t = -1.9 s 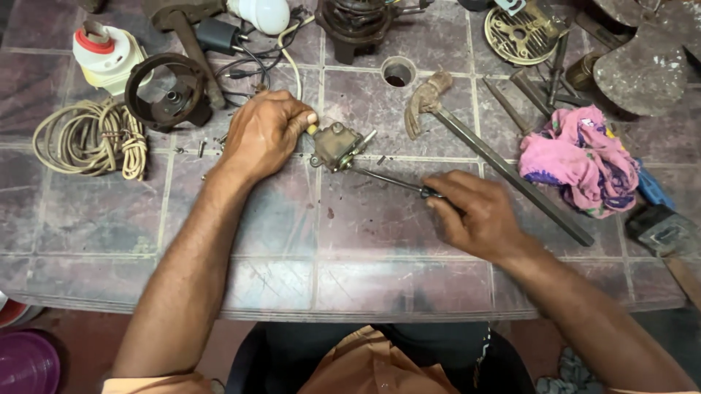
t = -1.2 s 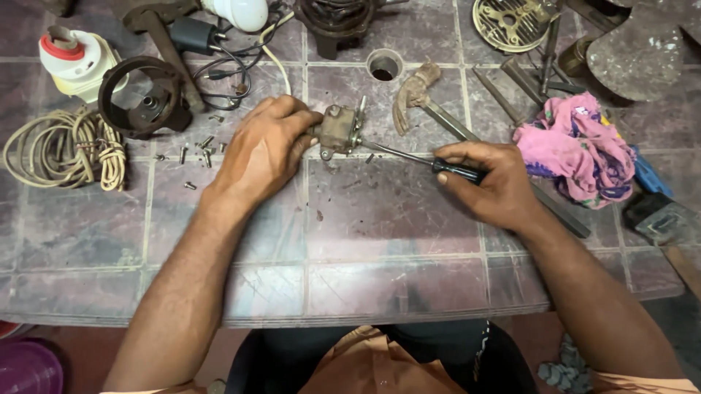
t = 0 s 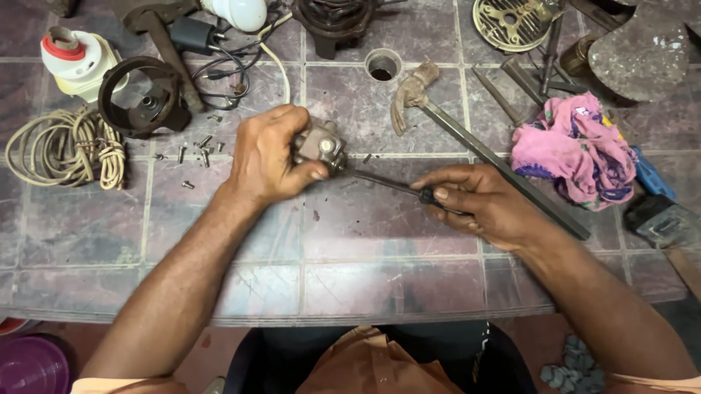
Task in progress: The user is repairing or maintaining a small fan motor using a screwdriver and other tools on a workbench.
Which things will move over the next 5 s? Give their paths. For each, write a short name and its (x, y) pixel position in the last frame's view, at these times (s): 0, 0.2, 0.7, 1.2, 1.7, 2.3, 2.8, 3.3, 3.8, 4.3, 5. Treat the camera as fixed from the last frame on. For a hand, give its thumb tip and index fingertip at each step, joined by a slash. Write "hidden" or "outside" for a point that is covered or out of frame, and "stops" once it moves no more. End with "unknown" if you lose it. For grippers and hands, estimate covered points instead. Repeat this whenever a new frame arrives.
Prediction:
black-handled screwdriver: (410, 190) (413, 183) (413, 179) (419, 181) (411, 174) (421, 165) stops
left hand: (322, 161)/(300, 137) (340, 153)/(306, 135) (333, 144)/(302, 144) (334, 144)/(304, 145) (318, 139)/(294, 142) (325, 139)/(294, 147) stops
right hand: (437, 195)/(417, 189) (444, 188)/(421, 183) (441, 191)/(424, 182) (439, 193)/(423, 176) (439, 190)/(434, 170) (455, 166)/(447, 164) (462, 162)/(453, 159) (458, 159)/(450, 153) (454, 169)/(458, 156) (454, 172)/(453, 158) (443, 173)/(449, 155)

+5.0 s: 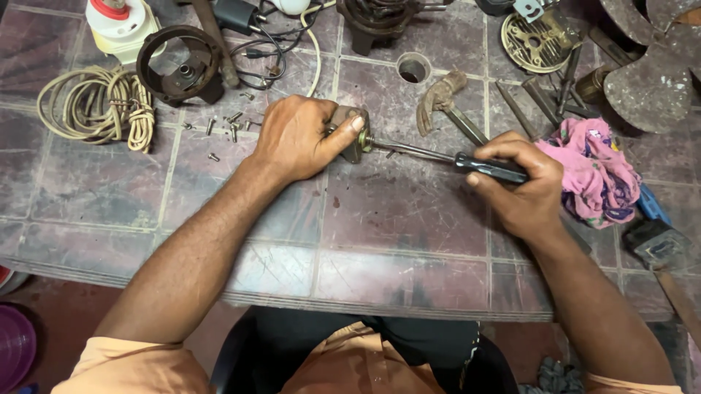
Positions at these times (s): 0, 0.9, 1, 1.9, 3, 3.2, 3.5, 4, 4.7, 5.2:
left hand: (359, 123)/(324, 132) (359, 116)/(340, 133) (359, 116)/(338, 135) (358, 116)/(335, 137) (360, 119)/(333, 142) (358, 118)/(333, 141) (359, 119)/(330, 144) (360, 118)/(336, 139) (359, 118)/(340, 136) (359, 117)/(328, 143)
right hand: (469, 171)/(477, 155) (480, 164)/(485, 156) (491, 158)/(482, 156) (495, 160)/(479, 158) (482, 171)/(480, 157) (472, 187)/(484, 163) (481, 172)/(485, 161) (480, 179)/(483, 165) (490, 164)/(480, 160) (493, 165)/(494, 151)

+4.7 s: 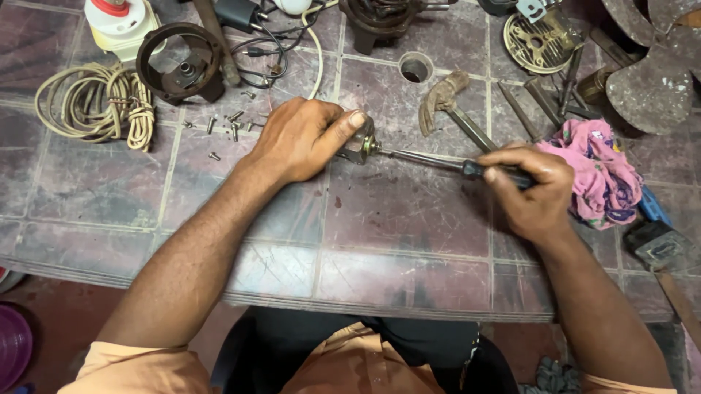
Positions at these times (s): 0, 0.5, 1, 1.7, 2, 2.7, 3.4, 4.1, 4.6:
black-handled screwdriver: (458, 166) (461, 163) (460, 164) (469, 162) (467, 166) (476, 142) (383, 175) (441, 140) (437, 147)
small metal link arm: hidden hidden hidden (385, 152) (389, 161) (389, 161) (391, 167) (417, 168) (433, 169)
right hand: (491, 164)/(481, 160) (494, 165)/(495, 151) (486, 172)/(489, 152) (494, 166)/(495, 153) (489, 169)/(490, 157) (468, 186)/(471, 154) (395, 175)/(397, 162) (456, 161)/(457, 150) (446, 167)/(446, 153)

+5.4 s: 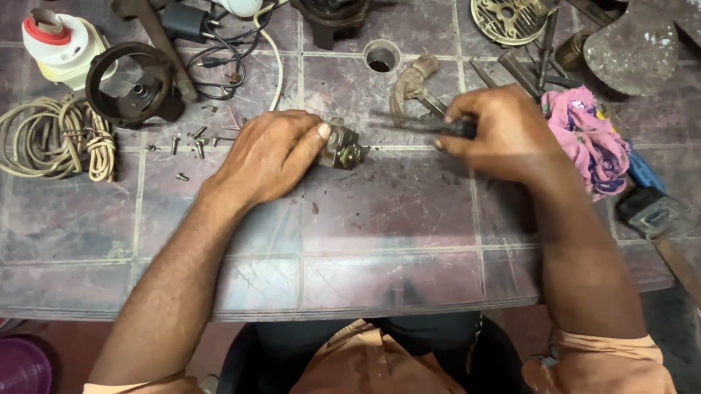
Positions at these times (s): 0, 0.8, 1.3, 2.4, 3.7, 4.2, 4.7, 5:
black-handled screwdriver: (427, 124) (360, 187) (396, 164) (429, 120) (413, 128) (406, 133) (401, 141) (398, 141)
metal fan gearbox with yellow shaft: (337, 147) (341, 147) (342, 148) (344, 146) (375, 144) (376, 128) (385, 141) (384, 145)
small brass crank disc: (349, 155) (364, 162) (377, 159) (446, 131) hidden hidden hidden hidden
left hand: (325, 130)/(313, 144) (356, 161)/(316, 159) (355, 153)/(315, 163) (347, 138)/(308, 155) (342, 170)/(339, 128) (352, 148)/(343, 129) (356, 140)/(350, 137) (349, 133)/(337, 147)
right hand: (445, 152)/(451, 129) (364, 177)/(364, 149) (397, 163)/(393, 148) (452, 142)/(446, 119) (405, 149)/(406, 131) (390, 180)/(389, 90) (389, 173)/(384, 119) (391, 176)/(383, 127)

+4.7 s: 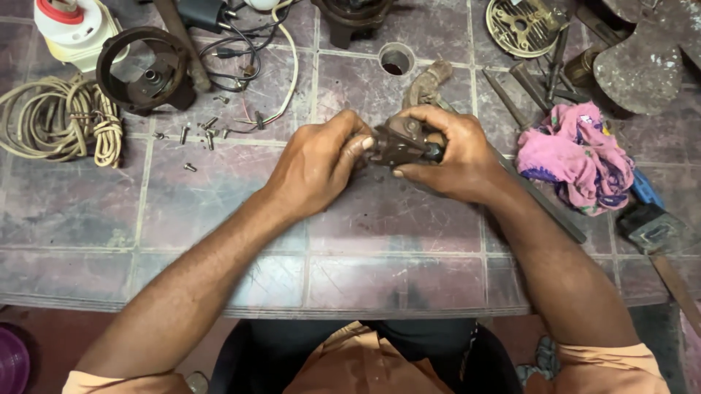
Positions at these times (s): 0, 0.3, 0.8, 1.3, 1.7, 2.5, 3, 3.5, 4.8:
black-handled screwdriver: (412, 143) (409, 143) (419, 135) (418, 133) (418, 133) (419, 132) (409, 144) (409, 138) (426, 121)
left hand: (370, 140)/(364, 137) (363, 133)/(348, 146) (372, 153)/(362, 139) (377, 167)/(367, 124) (354, 134)/(358, 106) (369, 164)/(365, 134) (371, 161)/(365, 123) (364, 163)/(359, 143) (376, 154)/(364, 113)

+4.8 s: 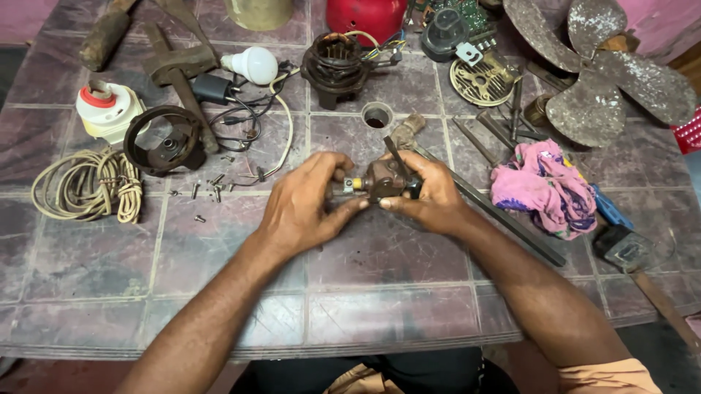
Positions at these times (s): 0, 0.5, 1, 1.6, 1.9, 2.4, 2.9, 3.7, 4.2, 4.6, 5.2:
left hand: (360, 200)/(347, 167) (347, 180)/(336, 190) (355, 195)/(348, 177) (364, 206)/(359, 177) (359, 197)/(347, 188) (353, 180)/(348, 213) (356, 200)/(347, 185) (356, 204)/(351, 181) (346, 181)/(335, 193) (347, 181)/(343, 207) (343, 211)/(338, 192)

